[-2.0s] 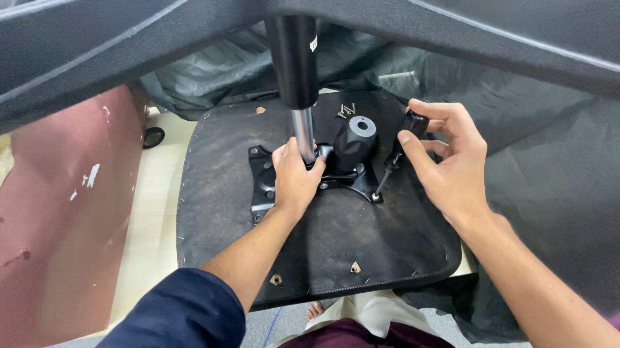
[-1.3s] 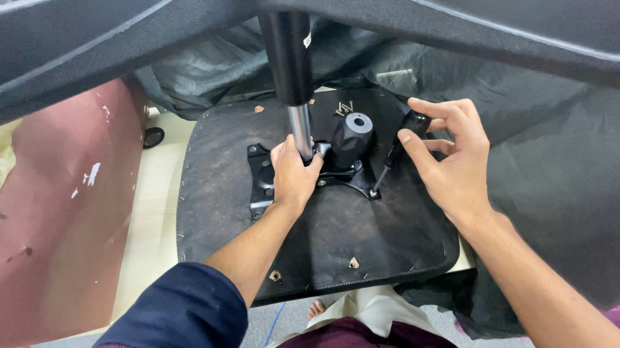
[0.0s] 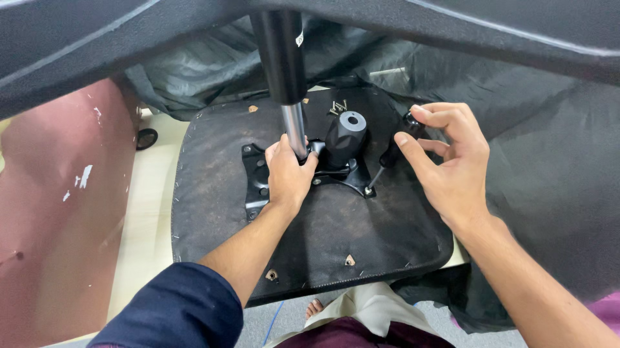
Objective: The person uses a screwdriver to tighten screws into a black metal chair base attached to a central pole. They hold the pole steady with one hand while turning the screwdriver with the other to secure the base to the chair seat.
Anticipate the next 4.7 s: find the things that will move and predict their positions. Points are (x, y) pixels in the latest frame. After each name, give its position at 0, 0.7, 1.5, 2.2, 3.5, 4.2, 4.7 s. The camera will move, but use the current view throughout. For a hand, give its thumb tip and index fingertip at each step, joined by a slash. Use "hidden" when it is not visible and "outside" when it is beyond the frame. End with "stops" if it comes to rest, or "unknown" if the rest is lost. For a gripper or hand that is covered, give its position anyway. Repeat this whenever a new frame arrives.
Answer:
black star chair base with central pole: (279, 39) (279, 38) (281, 36) (289, 37) (296, 36) (292, 41) (291, 39)
right hand: (401, 137)/(415, 123) (409, 131)/(425, 108) (400, 135)/(421, 115) (379, 136)/(390, 114) (397, 129)/(404, 105) (406, 132)/(423, 128) (395, 128)/(410, 124)

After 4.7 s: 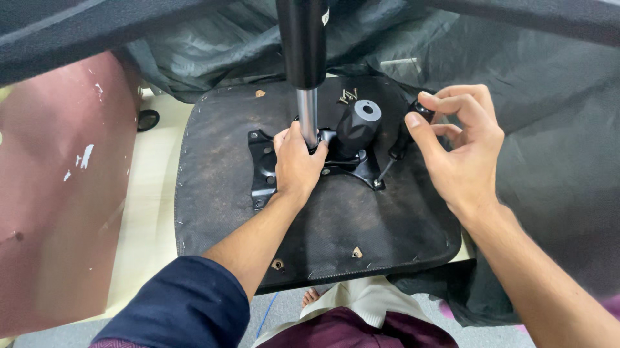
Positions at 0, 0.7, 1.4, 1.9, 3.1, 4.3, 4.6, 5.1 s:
black-handled screwdriver: (402, 142) (403, 142) (400, 136) (406, 135) (406, 136) (411, 132) (410, 139) (407, 137)
right hand: (409, 114)/(425, 110) (405, 119)/(424, 105) (410, 114)/(419, 99) (411, 111)/(421, 94) (415, 114)/(427, 91) (425, 113)/(430, 84) (415, 121)/(429, 92) (411, 120)/(433, 90)

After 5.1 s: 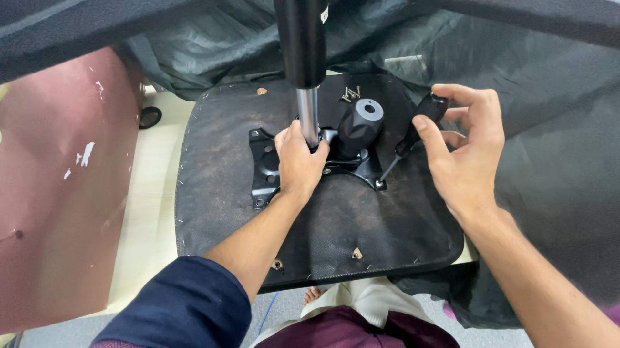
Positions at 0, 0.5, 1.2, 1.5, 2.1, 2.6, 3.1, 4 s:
right hand: (415, 121)/(439, 91) (413, 116)/(430, 84) (412, 112)/(430, 90) (415, 112)/(431, 91) (410, 113)/(425, 86) (418, 115)/(435, 82) (427, 115)/(441, 98) (419, 115)/(429, 101)

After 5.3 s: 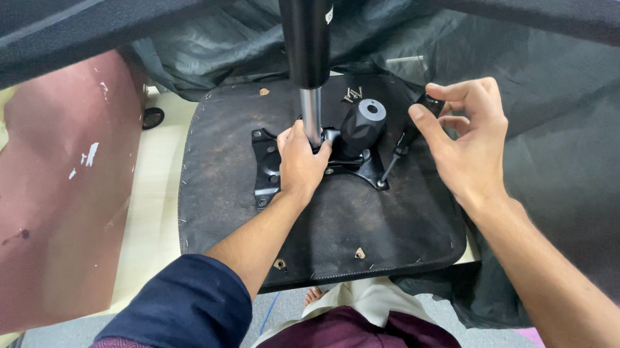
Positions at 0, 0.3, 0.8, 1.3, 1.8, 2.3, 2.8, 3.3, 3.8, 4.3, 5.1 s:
left hand: (329, 144)/(315, 136) (329, 144)/(316, 135) (329, 142)/(315, 134) (329, 142)/(315, 134) (329, 141)/(314, 133) (327, 142)/(315, 133) (328, 142)/(313, 133) (329, 137)/(317, 129) (326, 133)/(305, 135) (326, 132)/(311, 136) (319, 66)/(313, 47)
right hand: (412, 108)/(431, 96) (413, 112)/(430, 93) (415, 121)/(426, 90) (427, 126)/(430, 89) (408, 117)/(438, 91) (407, 118)/(427, 94) (409, 119)/(424, 92) (419, 116)/(423, 86) (413, 118)/(418, 84) (414, 122)/(417, 81) (405, 125)/(410, 87)

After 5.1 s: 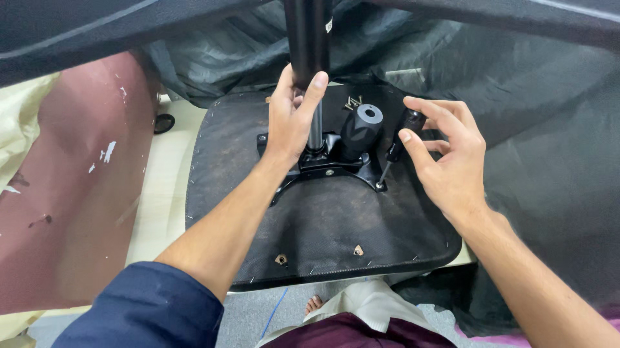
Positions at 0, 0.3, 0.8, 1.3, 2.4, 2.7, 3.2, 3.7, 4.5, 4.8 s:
black-handled screwdriver: (398, 146) (398, 146) (403, 147) (410, 157) (415, 151) (416, 154) (418, 156) (417, 157) (407, 156) (409, 156)
black star chair base with central pole: (308, 29) (307, 28) (315, 28) (312, 29) (311, 29) (312, 37) stops
left hand: (322, 78)/(318, 61) (328, 80)/(312, 66) (333, 81)/(317, 66) (328, 82)/(314, 69) (336, 124)/(328, 126) (349, 119)/(329, 141) (341, 115)/(331, 142) (345, 123)/(333, 144) stops
right hand: (402, 134)/(407, 98) (404, 135)/(409, 100) (413, 130)/(416, 97) (415, 141)/(441, 123) (423, 138)/(437, 117) (430, 139)/(437, 109) (425, 139)/(435, 107) (419, 141)/(449, 113) (423, 140)/(434, 124) (414, 136)/(433, 120)

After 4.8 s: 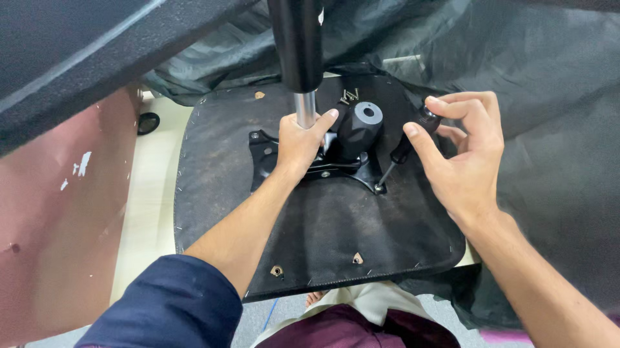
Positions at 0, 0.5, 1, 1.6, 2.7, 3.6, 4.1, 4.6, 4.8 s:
right hand: (410, 126)/(430, 109) (404, 123)/(417, 103) (418, 127)/(426, 99) (431, 127)/(432, 94) (422, 122)/(431, 101) (423, 125)/(425, 94) (419, 126)/(434, 108) (409, 126)/(418, 103) (403, 127)/(416, 101)

